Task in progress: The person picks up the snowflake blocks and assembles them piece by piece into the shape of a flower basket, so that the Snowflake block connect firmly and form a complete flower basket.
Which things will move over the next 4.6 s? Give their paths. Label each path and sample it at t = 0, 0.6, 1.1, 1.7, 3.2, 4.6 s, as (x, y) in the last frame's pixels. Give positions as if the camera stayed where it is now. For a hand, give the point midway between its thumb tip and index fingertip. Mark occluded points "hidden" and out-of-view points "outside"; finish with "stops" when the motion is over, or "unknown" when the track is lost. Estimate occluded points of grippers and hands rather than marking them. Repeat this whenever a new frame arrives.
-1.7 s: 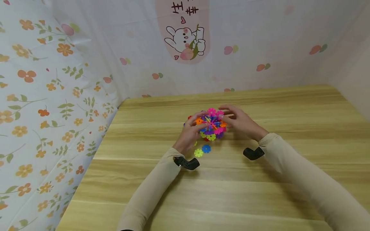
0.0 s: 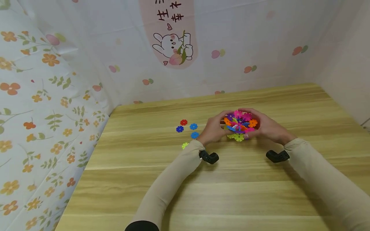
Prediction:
multicolored snowflake block basket: (240, 124) (251, 117) stops
yellow-green snowflake block: (191, 157) (191, 157) (191, 157) (191, 157) (201, 128) (193, 130)
light blue snowflake block: hidden hidden (228, 121) (227, 121) (209, 127) (197, 125)
left hand: (237, 122) (249, 114) (234, 113) (188, 150) (204, 128) (194, 132)
right hand: (243, 122) (254, 114) (259, 112) (231, 119) (211, 128) (201, 154)

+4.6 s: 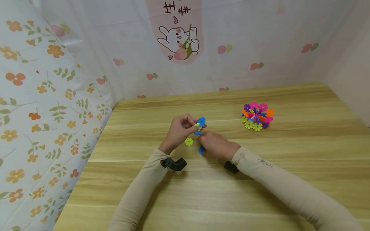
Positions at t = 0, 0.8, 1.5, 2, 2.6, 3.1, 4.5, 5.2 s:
yellow-green snowflake block: (197, 126) hidden hidden (184, 123) (182, 123) hidden hidden hidden
light blue snowflake block: (202, 150) (212, 125) (207, 127) (196, 121) (195, 121) (195, 121) (200, 124) (202, 128)
red snowflake block: (201, 138) (201, 138) (201, 138) (201, 138) (201, 138) (199, 136) (204, 123) (206, 127)
left hand: (198, 128) (211, 125) (212, 127) (201, 123) (200, 119) (198, 117) (204, 121) (207, 125)
right hand: (205, 151) (216, 125) (213, 127) (207, 130) (202, 136) (200, 138) (211, 124) (209, 130)

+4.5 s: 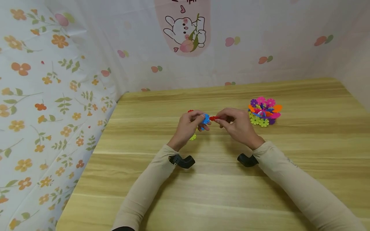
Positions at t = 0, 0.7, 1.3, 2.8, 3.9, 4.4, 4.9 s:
light blue snowflake block: (206, 119) (208, 123) (199, 125) (198, 126) hidden hidden hidden
red snowflake block: (213, 118) (215, 122) (206, 123) (208, 124) hidden hidden hidden
light blue snowflake block: (202, 128) (202, 128) (202, 128) (214, 122) (204, 120) (196, 116) (197, 117)
light blue snowflake block: hidden hidden (202, 117) (202, 117) hidden (202, 117) (209, 120)
left hand: (210, 116) (212, 120) (203, 120) (211, 125) (207, 123) (200, 118) (201, 117)
right hand: (218, 120) (215, 125) (209, 127) (217, 123) (211, 124) (205, 118) (211, 120)

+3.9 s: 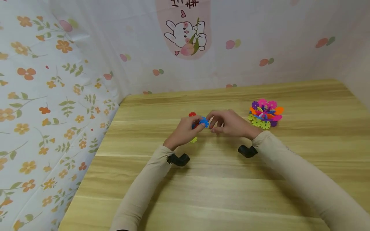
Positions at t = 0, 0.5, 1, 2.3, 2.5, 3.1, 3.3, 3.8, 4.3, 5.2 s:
yellow-green snowflake block: hidden (183, 138) (184, 139) (191, 146) (192, 148) (187, 148) (177, 144) (180, 141) (180, 142) (192, 146)
yellow-green snowflake block: (194, 139) (194, 139) (194, 139) (194, 139) (194, 139) (194, 139) (194, 139) (192, 138) (209, 136) (216, 130)
light blue snowflake block: hidden hidden hidden (191, 139) (192, 141) (187, 142) (178, 139) (179, 137) (184, 138) (192, 140)
light blue snowflake block: hidden hidden hidden (194, 134) (195, 134) (189, 135) (181, 133) hidden hidden (195, 133)
red snowflake block: hidden hidden hidden hidden hidden (193, 130) (186, 129) (186, 127) (185, 125) (200, 130)
light blue snowflake block: (204, 123) (197, 119) (198, 119) (203, 123) (204, 123) (199, 126) (192, 124) (190, 118) (191, 121) (207, 123)
light blue snowflake block: hidden (203, 119) (210, 122) (210, 123) (211, 122) (205, 126) (200, 126) (199, 121) (200, 123) (215, 121)
left hand: (208, 125) (200, 120) (202, 119) (207, 122) (208, 122) (201, 124) (195, 122) (201, 118) (202, 124) (206, 122)
right hand: (212, 126) (206, 120) (212, 122) (214, 123) (212, 123) (207, 126) (207, 126) (195, 139) (209, 134) (218, 128)

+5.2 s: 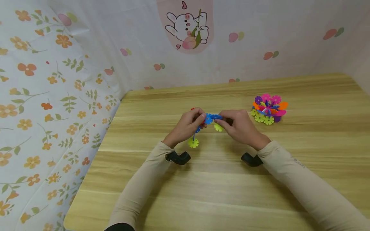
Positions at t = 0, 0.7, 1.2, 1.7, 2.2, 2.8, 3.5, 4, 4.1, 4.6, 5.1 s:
yellow-green snowflake block: (194, 142) (195, 144) (198, 146) (199, 139) hidden hidden (205, 137) (190, 143) (188, 141) (183, 128) (185, 133)
yellow-green snowflake block: (219, 126) (220, 127) (219, 128) (222, 120) (222, 121) (223, 121) (222, 119) (208, 119) (206, 117) (196, 104) (198, 106)
light blue snowflake block: (194, 137) (194, 138) (198, 139) (197, 137) hidden hidden hidden (189, 138) (187, 135) (181, 125) (183, 129)
light blue snowflake block: (197, 130) hidden hidden hidden hidden hidden hidden hidden (187, 130) (177, 122) (180, 124)
light blue snowflake block: (209, 119) (210, 119) (210, 122) (204, 119) (205, 120) (207, 120) (209, 118) (195, 117) (191, 116) hidden hidden
light blue snowflake block: (217, 117) (219, 119) (218, 120) (212, 120) (213, 120) (214, 120) (216, 118) (202, 117) (199, 116) hidden hidden
dark blue snowflake block: hidden hidden hidden hidden hidden (188, 117) (188, 117) (189, 117) (189, 117) (190, 117) (200, 122)
left hand: (208, 118) (214, 117) (219, 118) (217, 121) (218, 123) (220, 122) (222, 120) (208, 115) (206, 114) (196, 104) (201, 104)
right hand: (220, 124) (219, 124) (218, 124) (224, 120) (226, 121) (226, 122) (225, 122) (214, 116) (212, 110) (194, 116) (205, 120)

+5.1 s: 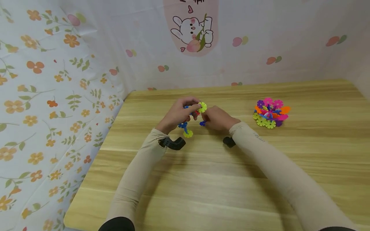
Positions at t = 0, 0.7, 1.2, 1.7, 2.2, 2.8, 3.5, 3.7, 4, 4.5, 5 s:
yellow-green snowflake block: (188, 133) (202, 141) (209, 145) (180, 137) (183, 136) (189, 129) (196, 131) (199, 132) (201, 133) (203, 136) (202, 140)
yellow-green snowflake block: (202, 107) (215, 111) (216, 113) (195, 110) (198, 112) (199, 113) (204, 113) (206, 113) (208, 113) (209, 114) (211, 116)
light blue snowflake block: (186, 130) (199, 135) (204, 140) (175, 131) (179, 131) (185, 128) (192, 129) (194, 130) (197, 130) (199, 134) (199, 137)
light blue snowflake block: (183, 124) (195, 129) (200, 134) (173, 126) (178, 126) (184, 126) (191, 126) (193, 127) (196, 127) (197, 130) (197, 133)
light blue snowflake block: hidden hidden hidden hidden hidden (190, 113) (195, 114) (197, 115) (199, 114) (200, 117) hidden
light blue snowflake block: hidden (206, 116) (201, 115) (196, 114) (190, 112) (194, 113) (199, 114) (201, 114) (203, 115) (203, 117) (203, 119)
dark blue snowflake block: (203, 123) (222, 115) (221, 117) (199, 118) (204, 119) (206, 119) (211, 118) (213, 118) (217, 118) (218, 120) (220, 123)
red snowflake block: (197, 113) hidden hidden hidden hidden (213, 118) (220, 120) (222, 121) (223, 121) (225, 121) (226, 123)
left hand: (204, 106) (216, 109) (217, 111) (204, 110) (208, 117) (208, 118) (214, 117) (216, 117) (218, 116) (220, 118) (223, 120)
right hand: (207, 122) (227, 117) (225, 119) (211, 119) (203, 116) (215, 122) (222, 124) (224, 125) (225, 125) (226, 125) (227, 127)

